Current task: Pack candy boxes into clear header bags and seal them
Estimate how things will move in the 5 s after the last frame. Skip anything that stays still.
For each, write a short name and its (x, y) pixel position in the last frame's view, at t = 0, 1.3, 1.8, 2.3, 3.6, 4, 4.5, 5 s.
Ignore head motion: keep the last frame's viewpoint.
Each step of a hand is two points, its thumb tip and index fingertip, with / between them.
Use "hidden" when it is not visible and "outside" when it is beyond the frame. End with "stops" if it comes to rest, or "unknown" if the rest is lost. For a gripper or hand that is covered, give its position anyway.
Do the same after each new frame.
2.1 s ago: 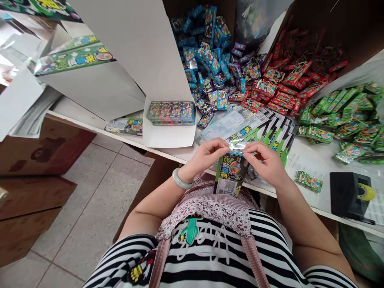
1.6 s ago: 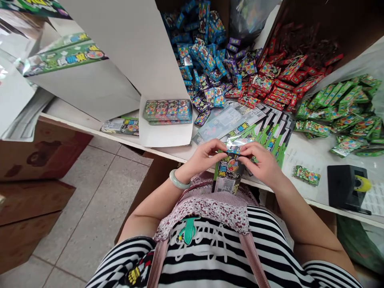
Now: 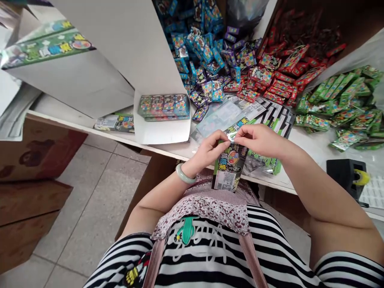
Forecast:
filled clear header bag with black card: (229, 165) (159, 103) (162, 99) stops
white sheet of small stickers: (305, 165) (305, 165) (305, 165) (304, 170) (307, 168) (308, 172) stops
left hand: (231, 143)/(228, 145) (181, 113)/(182, 103) (291, 151)/(293, 147) (296, 158)/(298, 153) (299, 153)/(307, 144) (302, 155)/(305, 153) stops
right hand: (231, 141)/(238, 144) (293, 152)/(291, 150) (315, 163)/(322, 157) (312, 167)/(324, 160) (324, 167)/(324, 161) (322, 170)/(321, 169) (326, 166)/(322, 173) (325, 167)/(323, 168)

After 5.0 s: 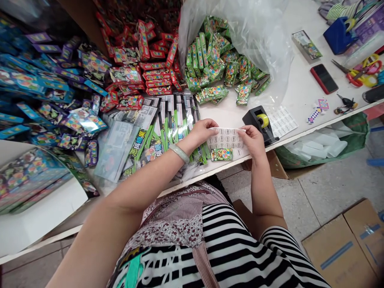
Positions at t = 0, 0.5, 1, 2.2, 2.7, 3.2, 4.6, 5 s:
right hand: (237, 131)/(239, 131) (240, 132)/(243, 134) (234, 135)/(238, 136) (237, 134)/(236, 130) (232, 134)/(230, 128) (227, 133)/(227, 133) (217, 133)/(216, 133) (223, 135)/(220, 123)

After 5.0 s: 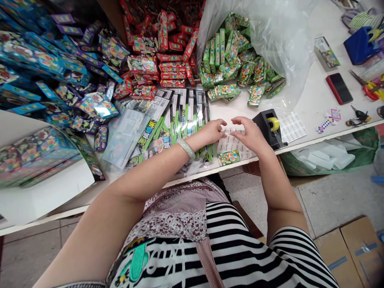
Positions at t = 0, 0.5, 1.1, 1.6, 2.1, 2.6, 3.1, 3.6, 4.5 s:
clear header bag with black and green card: hidden hidden hidden hidden (134, 127) (134, 130) (130, 143) (131, 160) (135, 185)
green candy box: (229, 158) (229, 158) (228, 158) (234, 141) (236, 145) stops
left hand: (225, 136)/(227, 126) (221, 132)/(224, 126) (220, 131)/(223, 131) (220, 133)/(226, 130) (136, 148)/(117, 133) (144, 151)/(109, 131) (113, 151)/(106, 133) (131, 191)/(123, 173) (115, 187)/(124, 184)
right hand: (232, 134)/(230, 122) (239, 133)/(237, 120) (232, 159)/(227, 155) (239, 140)/(236, 140) (154, 135)/(151, 131) (130, 117)/(127, 103) (138, 117)/(141, 112) (139, 150)/(147, 117) (126, 190)/(140, 175)

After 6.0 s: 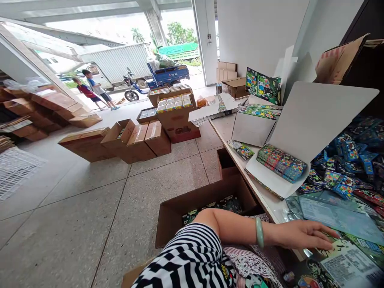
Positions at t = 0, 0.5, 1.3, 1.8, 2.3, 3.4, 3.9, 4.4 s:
clear header bag with black and green card: hidden hidden (324, 273) (327, 279) (323, 276) (326, 274) (334, 282) (332, 280)
left hand: (335, 256)/(339, 242) (331, 284)/(353, 250) (342, 248)/(339, 240) (354, 256)/(342, 252) (338, 261)/(338, 257) (338, 247)/(335, 238) (352, 260)/(345, 251) (352, 258)/(349, 259)

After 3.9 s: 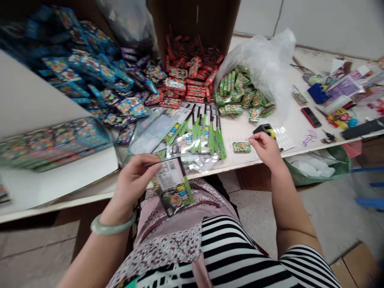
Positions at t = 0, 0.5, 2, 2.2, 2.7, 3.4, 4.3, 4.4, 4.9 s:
clear header bag with black and green card: (172, 185) (166, 190) (148, 170) (156, 151) (166, 150) (172, 150) (165, 153) (163, 152) (163, 157)
bunch of green candy boxes: hidden hidden (254, 117) (254, 115) (233, 116) (204, 132) (200, 141) (199, 140) (198, 143)
left hand: (162, 165)/(158, 164) (157, 167)/(158, 169) (119, 154)/(112, 147) (131, 149)/(120, 141) (149, 157)/(134, 143) (172, 165)/(177, 142) (171, 167)/(167, 135) (169, 167)/(164, 135) (169, 171)/(164, 138)
right hand: (249, 142)/(247, 143) (163, 161)/(170, 163) (247, 111)/(251, 106) (252, 117)/(261, 109) (233, 115)/(233, 115) (205, 125)/(204, 116) (201, 151)/(187, 132) (202, 150)/(188, 130) (199, 155)/(185, 138)

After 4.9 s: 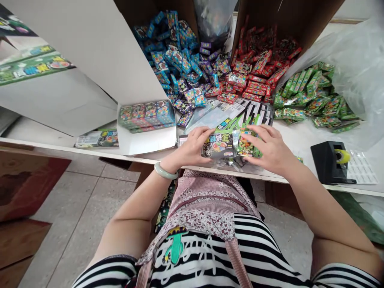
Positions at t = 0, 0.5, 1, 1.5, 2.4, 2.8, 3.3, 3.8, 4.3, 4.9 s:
clear header bag with black and green card: (211, 146) (211, 150) (215, 151) (212, 144) (202, 141) (202, 143) (204, 148) (208, 152) (210, 151) (200, 145)
bunch of green candy boxes: (248, 142) (243, 156) (239, 151) hidden hidden hidden hidden hidden hidden hidden
red candy box: hidden hidden hidden hidden (258, 88) (239, 127) (243, 130) (235, 147) (228, 142) hidden
left hand: (212, 160)/(216, 129) (211, 162)/(217, 133) (212, 167)/(220, 137) (212, 160)/(211, 130) (204, 155)/(199, 126) (204, 157)/(199, 128) (206, 161)/(201, 132) (210, 168)/(210, 137) (210, 167)/(208, 136) (204, 164)/(193, 131)
right hand: (245, 153)/(237, 134) (245, 166)/(233, 150) (239, 163)/(230, 142) (229, 149)/(223, 137) (264, 87)/(260, 94) (240, 131)/(243, 129) (242, 141)/(233, 123) (235, 160)/(223, 142) (226, 158)/(223, 129) (204, 100)/(201, 98)

